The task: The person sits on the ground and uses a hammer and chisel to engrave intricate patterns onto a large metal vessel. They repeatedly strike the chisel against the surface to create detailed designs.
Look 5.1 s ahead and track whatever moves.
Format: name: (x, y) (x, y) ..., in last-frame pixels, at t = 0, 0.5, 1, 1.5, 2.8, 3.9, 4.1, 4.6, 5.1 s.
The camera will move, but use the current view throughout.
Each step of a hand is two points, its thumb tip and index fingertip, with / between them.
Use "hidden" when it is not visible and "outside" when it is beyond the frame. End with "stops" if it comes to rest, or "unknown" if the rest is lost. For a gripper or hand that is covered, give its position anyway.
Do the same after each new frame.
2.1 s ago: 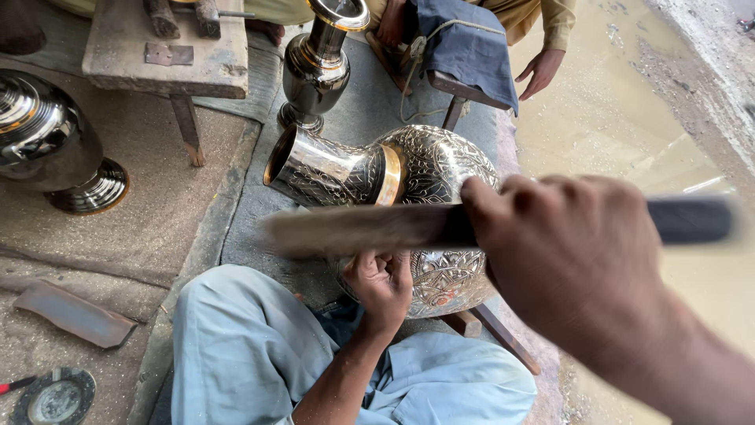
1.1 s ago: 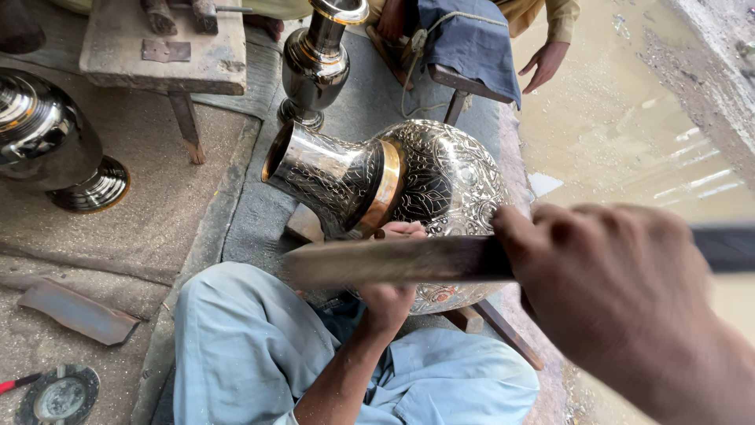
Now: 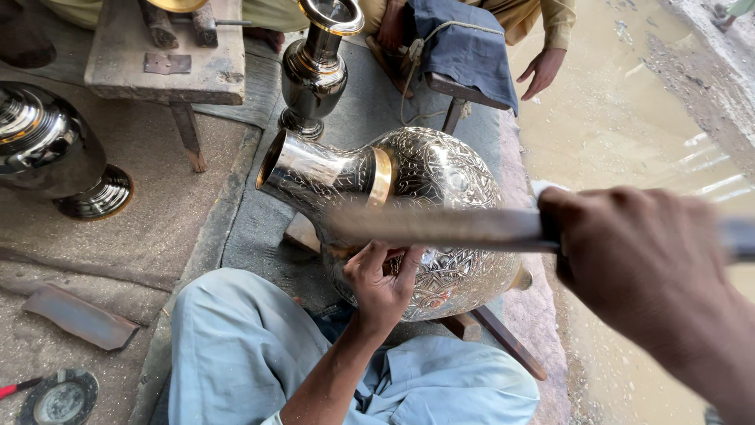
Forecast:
flat wooden hammer stick: (531, 230) (481, 240) (526, 239) (531, 254) (520, 263) (539, 279) (572, 314) (326, 422) (305, 415)
small metal chisel: hidden hidden hidden hidden hidden (413, 276) (399, 260) (224, 230) (246, 240)
left hand: (421, 243)/(416, 234) (423, 246)/(419, 241) (426, 246)/(421, 240) (426, 252)/(421, 238) (443, 253)/(439, 241) (441, 265)/(440, 252) (417, 253)/(415, 254) (235, 224)/(238, 216) (263, 235)/(258, 234)
right hand: (574, 236)/(584, 241) (531, 250)/(515, 238) (562, 248)/(564, 240) (582, 256)/(580, 265) (579, 279)/(559, 248) (594, 309)/(579, 270) (616, 333)/(611, 302) (576, 403)/(605, 374) (551, 347)/(580, 314)

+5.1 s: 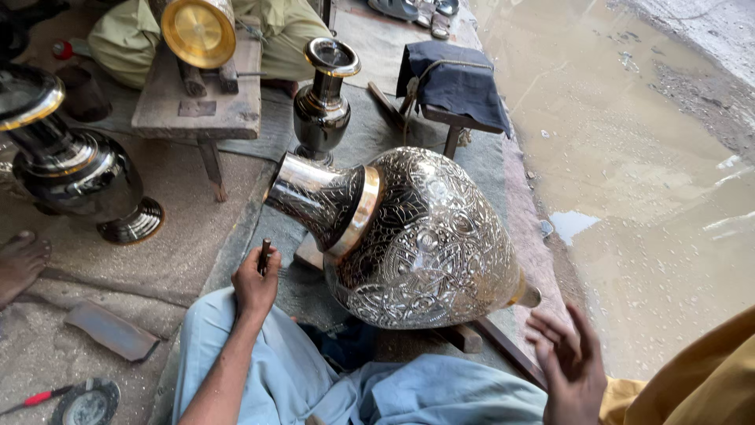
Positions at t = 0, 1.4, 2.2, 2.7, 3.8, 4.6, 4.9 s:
flat wooden hammer stick: (315, 420) hidden hidden hidden outside (455, 408) outside
small metal chisel: (263, 256) (250, 191) (261, 203) (260, 203) hidden hidden (459, 223)
left hand: (278, 251)/(274, 251) (254, 188)/(273, 191) (280, 194)/(276, 206) (281, 189)/(278, 197) (312, 394)/(331, 405) (446, 405)/(476, 391) (454, 239)/(462, 225)
right hand: (543, 341)/(571, 309) (572, 282)/(553, 283) (556, 275)/(545, 272) (570, 280)/(553, 272) (491, 396)/(505, 383) (492, 402)/(506, 392) (455, 392)/(468, 383)

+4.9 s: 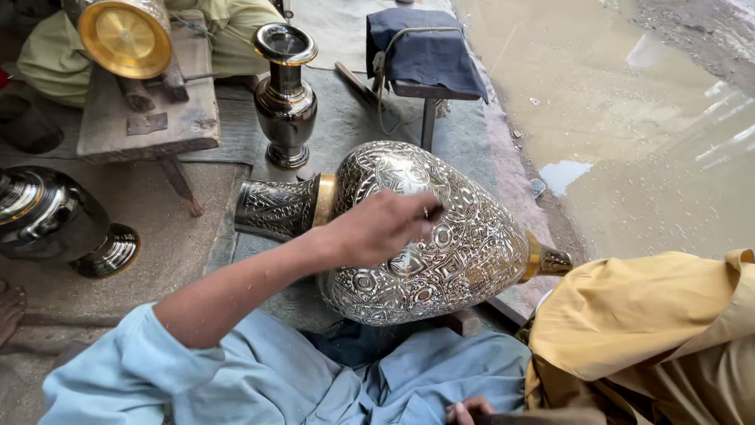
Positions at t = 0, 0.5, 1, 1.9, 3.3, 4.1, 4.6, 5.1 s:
flat wooden hammer stick: (537, 418) (563, 346) (618, 364) (492, 285) (530, 310) (600, 264) (500, 251) (597, 218)
small metal chisel: (432, 213) (447, 237) (451, 252) (446, 255) (432, 243) (427, 245) (420, 240) (408, 236)
left hand: (428, 231)/(435, 214) (440, 258)/(459, 236) (440, 268)/(466, 254) (430, 271)/(454, 257) (424, 259)/(442, 247) (424, 262)/(440, 242) (415, 261)/(427, 240) (410, 253)/(417, 231)
right hand: (458, 382)/(470, 371) (496, 367)/(505, 372) (498, 349)/(507, 353) (488, 323)/(501, 320) (516, 325)/(521, 308) (522, 323)/(528, 304) (520, 296)/(533, 283) (528, 288)/(541, 277)

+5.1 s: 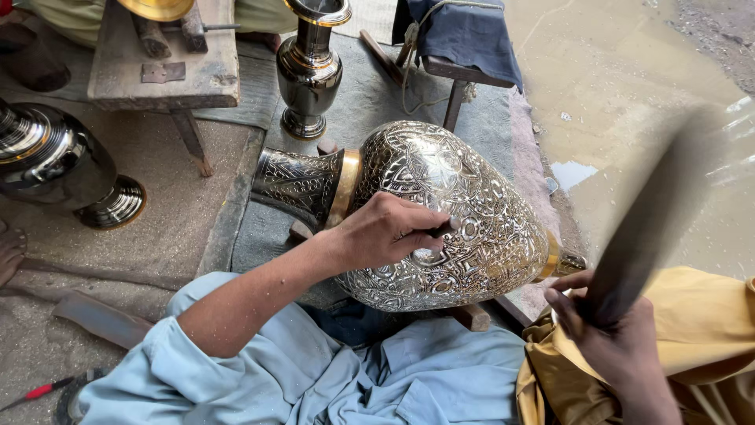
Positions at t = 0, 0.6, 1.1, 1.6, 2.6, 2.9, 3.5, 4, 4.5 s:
flat wooden hammer stick: (643, 230) (564, 198) (519, 240) (542, 211) (665, 170) (469, 245) (447, 248) (463, 252) (429, 252)
small metal chisel: (441, 228) (428, 224) (413, 229) (414, 222) (404, 229) hidden hidden hidden hidden
left hand: (442, 245)/(452, 223) (432, 241)/(437, 218) (426, 244)/(417, 228) (422, 235)/(415, 215) (415, 241)/(410, 223) (414, 242)/(413, 227) (401, 240)/(400, 229) (405, 241)/(408, 233) (395, 249)/(393, 241)
right hand: (555, 294)/(570, 283) (570, 281)/(567, 254) (585, 280)/(572, 253) (568, 270)/(559, 236) (587, 293)/(639, 224) (536, 291)/(520, 237) (539, 307)/(496, 254) (542, 302)/(500, 254) (545, 312)/(493, 259)

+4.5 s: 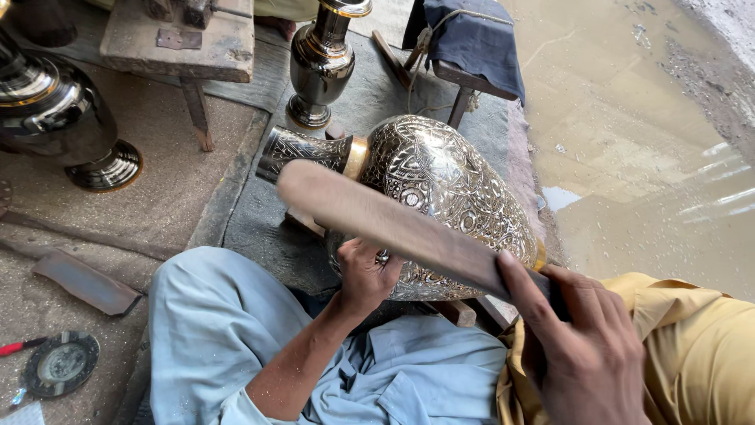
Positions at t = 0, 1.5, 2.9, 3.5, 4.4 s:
flat wooden hammer stick: (442, 250) (448, 303) (537, 310) (532, 329) (522, 302)
small metal chisel: hidden (344, 227) (488, 257) stops
left hand: (407, 245)/(405, 237) (381, 223)/(382, 214) (467, 267)/(487, 258) (470, 265)/(483, 257) (464, 268)/(484, 257)
right hand: (548, 319)/(507, 263) (531, 348)/(547, 287) (479, 327)/(481, 330) (481, 335)/(485, 335) (484, 336)/(490, 336)

